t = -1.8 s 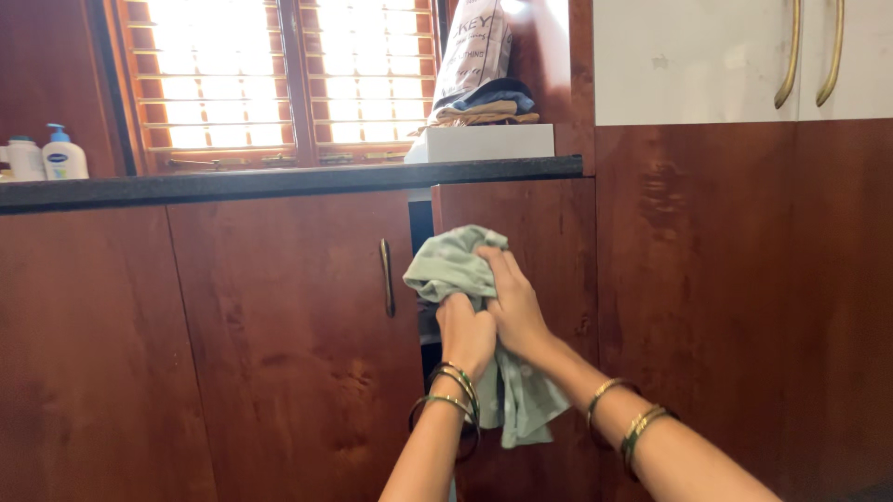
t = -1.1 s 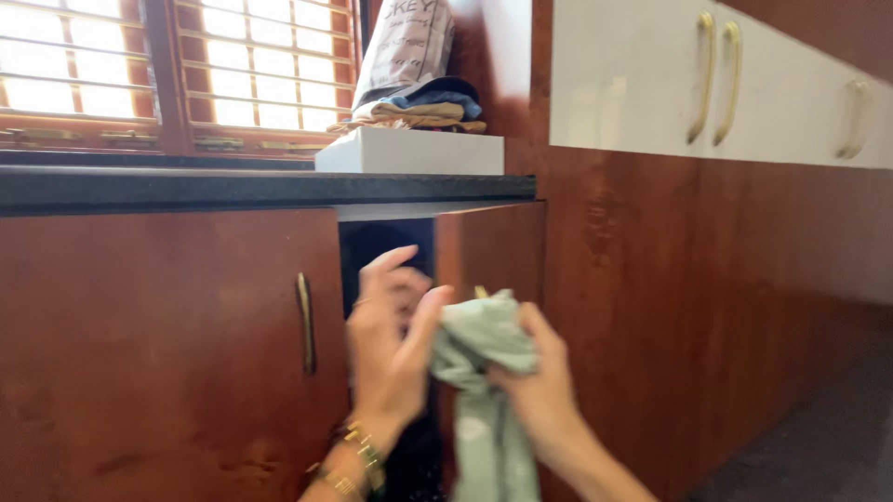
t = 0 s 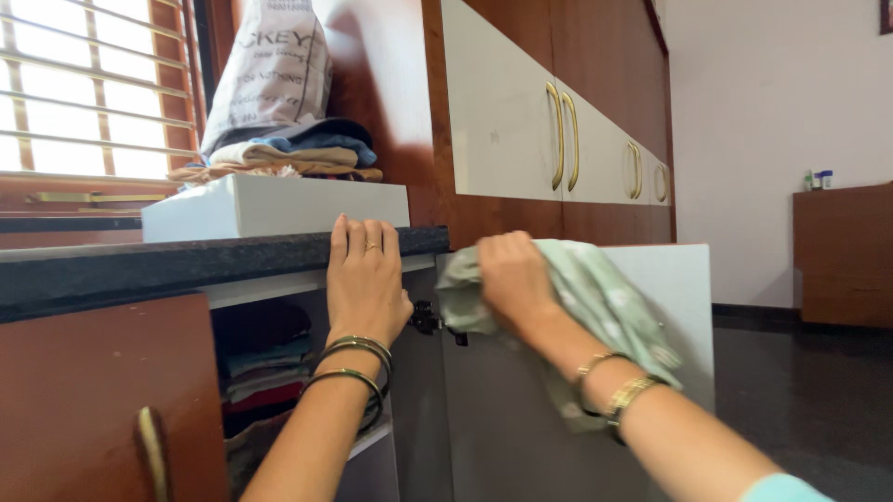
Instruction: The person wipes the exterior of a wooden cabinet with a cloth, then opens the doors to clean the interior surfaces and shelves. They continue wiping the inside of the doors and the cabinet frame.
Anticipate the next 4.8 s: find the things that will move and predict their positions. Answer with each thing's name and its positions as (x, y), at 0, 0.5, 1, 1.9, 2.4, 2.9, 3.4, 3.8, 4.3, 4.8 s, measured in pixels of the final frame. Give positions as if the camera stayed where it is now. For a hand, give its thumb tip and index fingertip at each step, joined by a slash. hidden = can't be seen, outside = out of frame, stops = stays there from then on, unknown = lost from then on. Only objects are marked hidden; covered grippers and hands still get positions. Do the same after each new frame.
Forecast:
light green polka-dot cloth: (579, 307) (609, 333) (681, 370) (468, 312) (497, 380) (481, 389) (455, 365) (457, 440) (464, 455) (495, 343)
left hand: (392, 289)/(377, 219) (376, 287)/(369, 220) (373, 306)/(364, 225) (347, 292)/(363, 221) (356, 303)/(366, 220) (357, 307)/(368, 220) (361, 304)/(368, 223) (360, 313)/(373, 222) (359, 315)/(368, 218) (369, 319)/(373, 220)
right hand: (488, 268)/(487, 257) (534, 271)/(526, 254) (598, 380)/(567, 317) (380, 316)/(381, 307) (454, 390)/(428, 354) (439, 381)/(415, 348) (416, 330)/(398, 298) (412, 432)/(390, 414) (456, 485)/(441, 474) (479, 342)/(456, 295)

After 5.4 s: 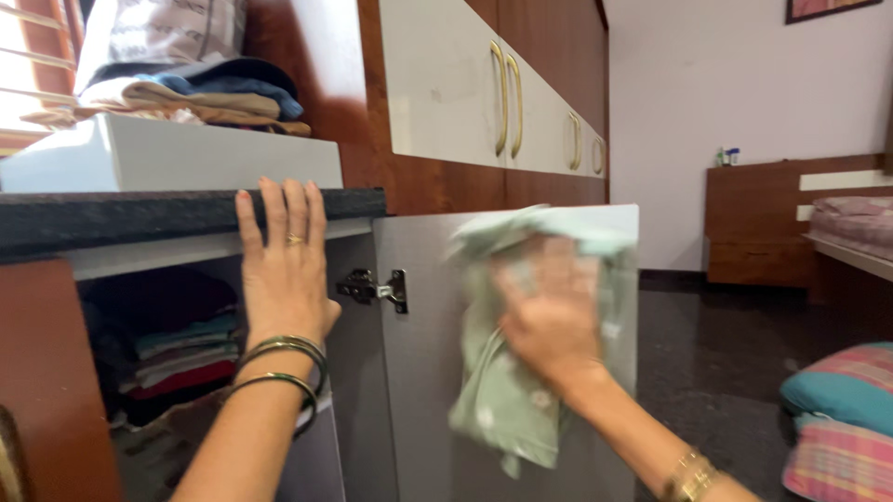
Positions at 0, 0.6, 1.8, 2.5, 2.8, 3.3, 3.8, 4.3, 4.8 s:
light green polka-dot cloth: (537, 328) (569, 458) (441, 455) outside (365, 435) outside outside outside outside
left hand: (322, 298)/(307, 182) (308, 315)/(320, 211) outside/(251, 429) outside/(248, 441) outside/(248, 445) outside/(245, 448) outside/(236, 448) stops
right hand: (508, 313)/(492, 266) (548, 470)/(506, 413) (407, 446)/(371, 405) (366, 491)/(357, 464) (356, 431)/(344, 392) outside/(336, 477) outside outside outside

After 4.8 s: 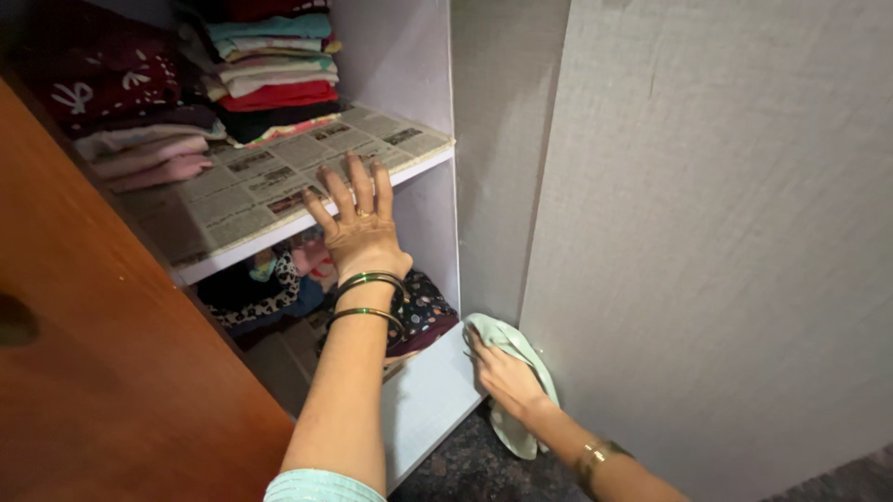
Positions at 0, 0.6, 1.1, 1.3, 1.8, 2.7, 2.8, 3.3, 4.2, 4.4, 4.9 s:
light green polka-dot cloth: (513, 379) (489, 411) (485, 398) (492, 400) (504, 378) (563, 379) (566, 301) (497, 325) outside (589, 222) (636, 49)
left hand: (398, 255)/(371, 159) (403, 253)/(377, 154) (404, 254)/(382, 156) (407, 254)/(384, 157) (404, 248)/(382, 155) (403, 253)/(376, 157) (404, 253)/(377, 157) (410, 251)/(383, 156) (455, 236)/(422, 132) (498, 228)/(488, 145) (678, 187)/(590, 115)
right hand: (488, 371)/(479, 343) (480, 362)/(471, 333) (467, 356)/(466, 328) (477, 369)/(480, 354) (473, 354)/(470, 329) (538, 361)/(524, 326) (555, 290)/(533, 254) (487, 329)/(482, 304) outside (590, 192)/(574, 153) (682, 3)/outside

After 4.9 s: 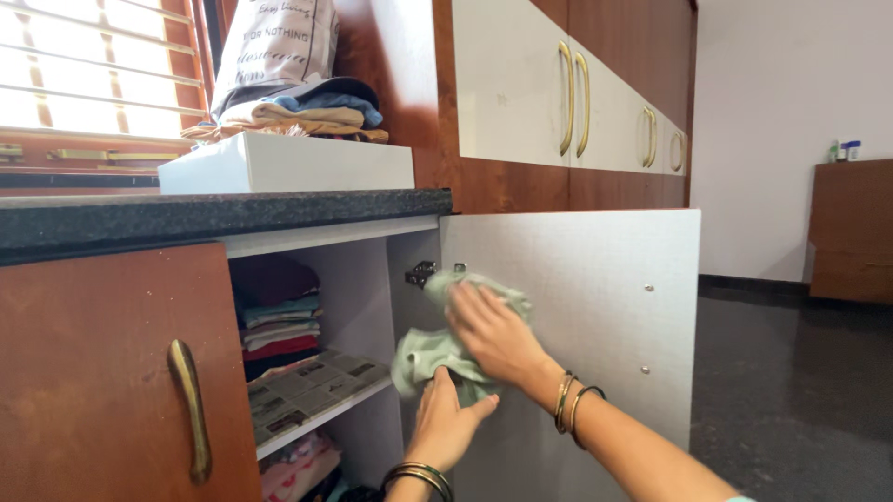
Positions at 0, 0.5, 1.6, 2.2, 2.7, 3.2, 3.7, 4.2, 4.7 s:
light green polka-dot cloth: (458, 342) (570, 395) (649, 296) (556, 286) (632, 429) (651, 341) (593, 389) (551, 497) outside
left hand: (494, 404)/(448, 367) (534, 397)/(496, 339) (582, 372)/(545, 326) (546, 337)/(516, 279) (600, 398)/(574, 336) (641, 439)/(595, 383) (553, 468)/(534, 454) (443, 455)/(428, 435) (414, 495)/(395, 458)
right hand: (471, 324)/(457, 291) (584, 371)/(569, 339) (652, 260)/(669, 221) (544, 237)/(521, 213) (638, 396)/(642, 375) (621, 314)/(628, 282) (575, 356)/(553, 331) (512, 458)/(484, 428) (454, 483)/(430, 452)

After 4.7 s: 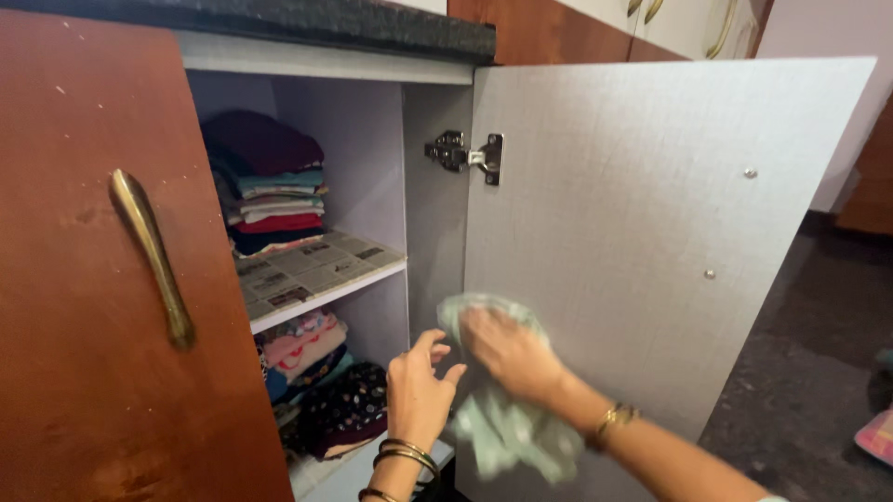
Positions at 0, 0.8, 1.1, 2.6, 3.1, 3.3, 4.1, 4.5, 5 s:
light green polka-dot cloth: (509, 397) (539, 442) (558, 326) (645, 492) (665, 494) (610, 500) (497, 479) (504, 501) outside
left hand: (458, 370)/(440, 334) (446, 409)/(427, 373) (479, 412)/(460, 382) (594, 481)/(571, 436) outside/(543, 460) outside/(525, 465) outside/(444, 487) outside/(384, 495) outside/(388, 490)
right hand: (495, 363)/(472, 333) (509, 409)/(484, 378) (570, 316)/(553, 276) (660, 464)/(681, 431) (675, 479)/(658, 436) (604, 461)/(585, 432) (495, 453)/(471, 413) (491, 484)/(464, 450) outside/(468, 493)

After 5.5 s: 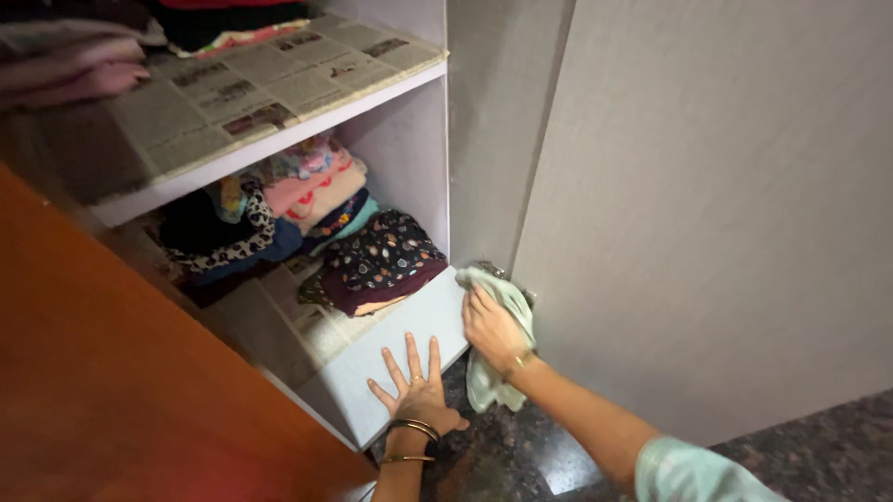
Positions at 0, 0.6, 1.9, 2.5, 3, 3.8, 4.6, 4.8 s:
light green polka-dot cloth: (497, 335) (537, 375) (528, 396) (599, 444) (548, 406) (701, 465) (704, 490) (731, 462)
left hand: (467, 430)/(429, 337) (468, 426)/(430, 335) (462, 427)/(422, 336) (466, 430)/(428, 336) (465, 430)/(427, 337) (462, 420)/(442, 347) (456, 452)/(435, 356) (465, 459)/(434, 358)
right hand: (481, 331)/(472, 295) (542, 363)/(518, 324) (503, 354)/(494, 325) (586, 407)/(552, 372) (562, 392)/(538, 358) (707, 441)/(677, 396) (719, 500)/(771, 481) (731, 450)/(819, 451)

